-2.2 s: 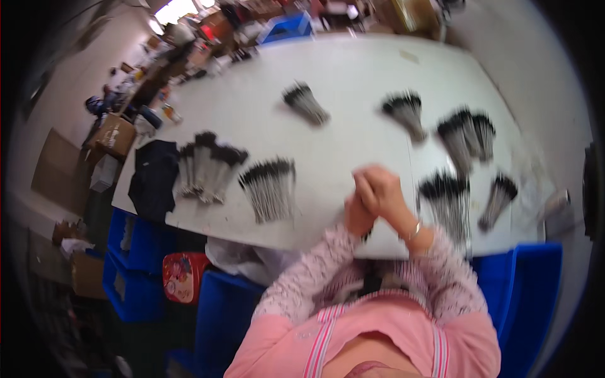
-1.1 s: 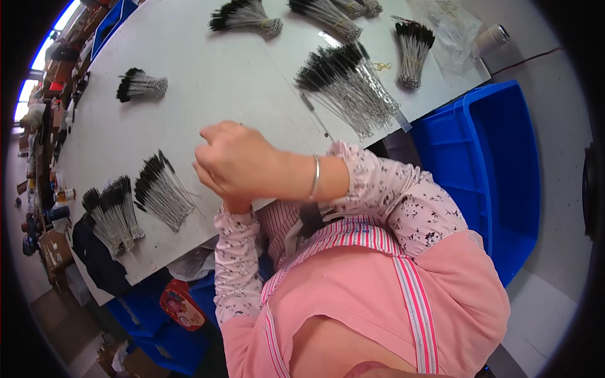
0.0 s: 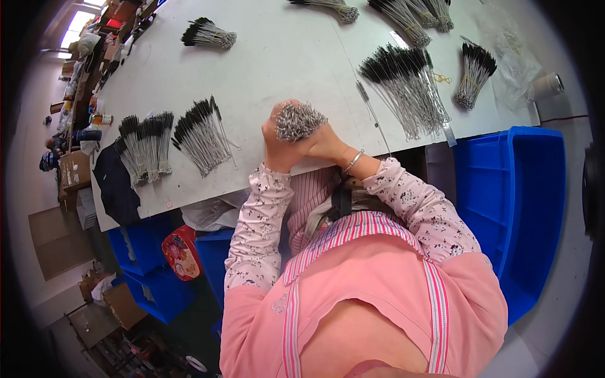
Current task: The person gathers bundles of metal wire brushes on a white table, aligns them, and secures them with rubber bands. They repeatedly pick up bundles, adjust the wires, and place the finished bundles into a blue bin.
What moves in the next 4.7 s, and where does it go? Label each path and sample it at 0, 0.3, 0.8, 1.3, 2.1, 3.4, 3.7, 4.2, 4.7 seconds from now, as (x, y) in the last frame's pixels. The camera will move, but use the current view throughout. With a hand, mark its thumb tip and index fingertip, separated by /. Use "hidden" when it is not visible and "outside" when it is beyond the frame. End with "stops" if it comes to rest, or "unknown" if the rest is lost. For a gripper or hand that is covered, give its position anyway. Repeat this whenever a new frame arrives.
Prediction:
bundle of black-tipped wire brushes: (299, 125) (267, 111) (292, 113) (275, 145) (287, 139) (287, 119) (287, 118) (285, 113) (305, 119)
yellow rubber band: (442, 78) (442, 78) (442, 78) (442, 78) (442, 78) hidden hidden hidden (311, 84)
left hand: (315, 126)/(300, 108) (291, 109)/(284, 103) (310, 121)/(306, 102) (256, 121)/(276, 107) (280, 122)/(257, 103) (301, 115)/(293, 111) (301, 112)/(293, 109) (296, 105)/(291, 106) (311, 104)/(316, 79)
right hand: (291, 150)/(288, 114) (286, 144)/(285, 108) (296, 151)/(287, 122) (255, 125)/(271, 119) (252, 130)/(256, 123) (444, 75)/(438, 70) (441, 73)/(439, 70) (449, 58)/(448, 56) (311, 79)/(315, 76)

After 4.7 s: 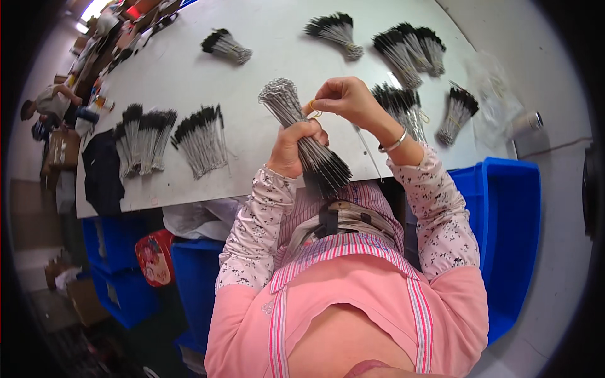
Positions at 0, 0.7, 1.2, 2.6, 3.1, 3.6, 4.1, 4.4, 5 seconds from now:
bundle of black-tipped wire brushes: (304, 137) (252, 168) (275, 157) (267, 155) (264, 142) (266, 153) (268, 161) (273, 165) (276, 159)
yellow rubber band: (313, 109) (313, 159) (293, 112) (284, 137) (258, 131) (263, 132) (263, 131) (270, 140) (270, 136)
left hand: (312, 124)/(319, 104) (249, 167)/(254, 146) (293, 164)/(290, 148) (278, 155)/(278, 145) (280, 145)/(273, 127) (282, 156)/(275, 139) (276, 163)/(282, 139) (281, 173)/(292, 146) (296, 156)/(283, 143)
right hand: (315, 103)/(318, 102) (326, 177)/(323, 179) (289, 139)/(275, 81) (280, 136)/(281, 124) (272, 107)/(290, 117) (277, 103)/(286, 116) (278, 107)/(288, 118) (279, 106)/(293, 113) (277, 119)/(284, 118)

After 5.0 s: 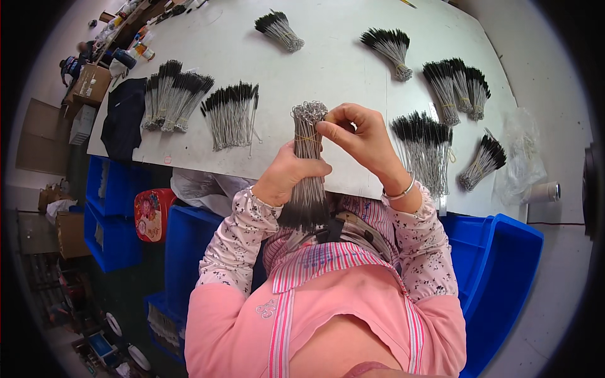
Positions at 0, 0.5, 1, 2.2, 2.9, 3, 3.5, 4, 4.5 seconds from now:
bundle of black-tipped wire brushes: (307, 164) (309, 167) (312, 175) (320, 142) (331, 111) (329, 114) (311, 137) (320, 155) (296, 216)
yellow rubber band: (307, 139) (310, 137) (318, 148) (310, 118) (348, 104) (349, 103) (364, 128) (344, 158) hidden
left hand: (327, 168)/(319, 150) (326, 170)/(321, 152) (329, 180)/(328, 160) (339, 128)/(329, 109) (347, 115)/(332, 95) (343, 113)/(328, 92) (329, 133)/(337, 118) (332, 160)/(330, 150) (316, 214)/(328, 200)
right hand: (320, 126)/(327, 127) (331, 127)/(329, 125) (342, 146)/(347, 144) (340, 110)/(324, 90) (376, 93)/(360, 76) (375, 91)/(360, 76) (351, 127)/(354, 115) (356, 119)/(354, 124) (339, 195)/(322, 170)

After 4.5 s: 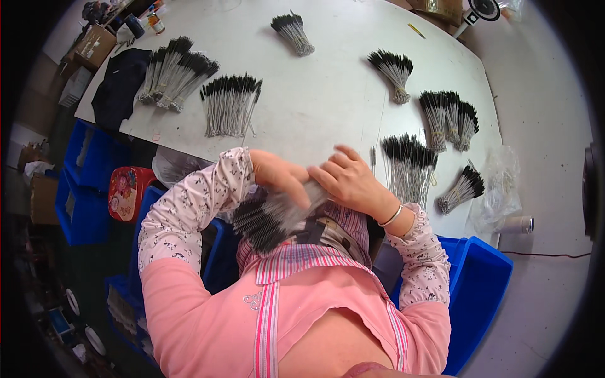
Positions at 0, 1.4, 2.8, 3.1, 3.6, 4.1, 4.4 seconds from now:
bundle of black-tipped wire brushes: (282, 210) (319, 34) (326, 44) stops
bundle of black-tipped wire brushes: hidden (175, 289) (175, 289) (173, 287) (173, 282) (175, 280) (146, 260)
left hand: (303, 210)/(313, 200) (230, 226)/(231, 223) (196, 304)/(196, 305) (187, 297)/(188, 300) (192, 287)/(190, 293) (182, 278)/(185, 280) (170, 267)/(173, 265)
right hand: (325, 197)/(314, 169) (340, 51)/(344, 47) (390, 104)/(391, 105) (391, 107)/(393, 107) (425, 113)/(426, 115) (416, 118)/(418, 119) (350, 138)/(349, 135)

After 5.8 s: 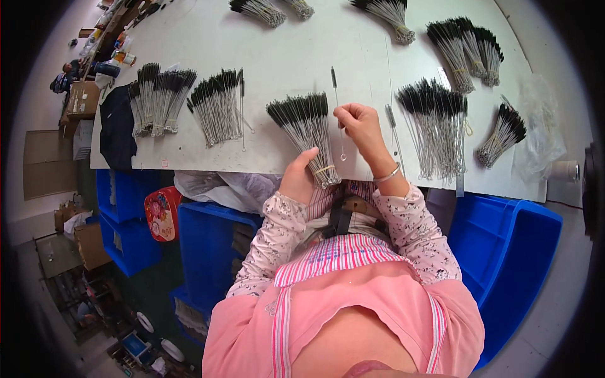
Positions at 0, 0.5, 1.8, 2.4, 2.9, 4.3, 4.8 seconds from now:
bundle of black-tipped wire brushes: (307, 135) (306, 130) (322, 133) (324, 128) (330, 116) (276, 111) (257, 126)
yellow rubber band: (324, 170) (319, 161) (328, 169) (332, 163) (341, 164) (320, 152) (335, 155)
left hand: (314, 151)/(326, 148) (308, 140)/(324, 139) (335, 150)/(338, 147) (340, 143)/(340, 142) (347, 136)/(340, 130) (297, 121)/(297, 104) (288, 120)/(280, 118)
right hand: (337, 109)/(335, 114) (337, 150)/(333, 146) (344, 174)/(344, 173) (344, 165)/(350, 163) (345, 180)/(359, 175) (335, 155)/(334, 150) (334, 149)/(332, 145)

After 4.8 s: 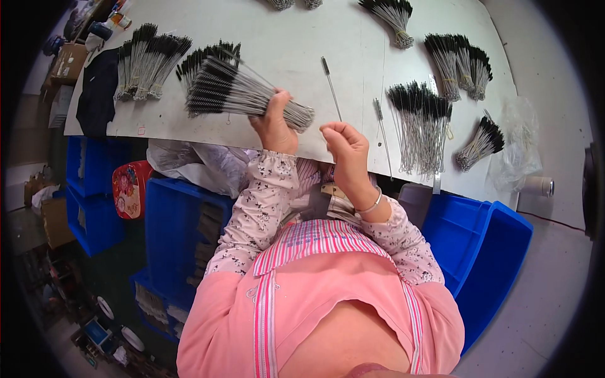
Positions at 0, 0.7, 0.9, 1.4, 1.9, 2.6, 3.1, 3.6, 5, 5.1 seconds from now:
bundle of black-tipped wire brushes: (248, 96) (240, 96) (271, 114) (283, 124) (283, 126) (282, 126) (279, 111) (286, 115) stops
single wire brush: (332, 89) (332, 89) (332, 89) (322, 77) (288, 94) (289, 95) hidden hidden hidden hidden
yellow rubber band: (323, 135) (341, 103) (345, 96) (354, 81) (356, 76) (369, 65) stops
left hand: (284, 93)/(275, 90) (257, 113)/(262, 91) (288, 131)/(291, 117) (292, 138)/(307, 136) (282, 136)/(308, 132) (277, 128)/(297, 124) (297, 139)/(296, 124) (294, 140)/(298, 134) (289, 143)/(296, 138) (288, 143)/(296, 138)
right hand: (324, 128)/(321, 126) (330, 107)/(333, 107) (353, 72)/(351, 71) (333, 102)/(341, 106) (360, 77)/(365, 80) (307, 118)/(308, 137) (319, 116)/(313, 124) (323, 121)/(321, 126) (312, 126)/(315, 126) (313, 126)/(315, 125)

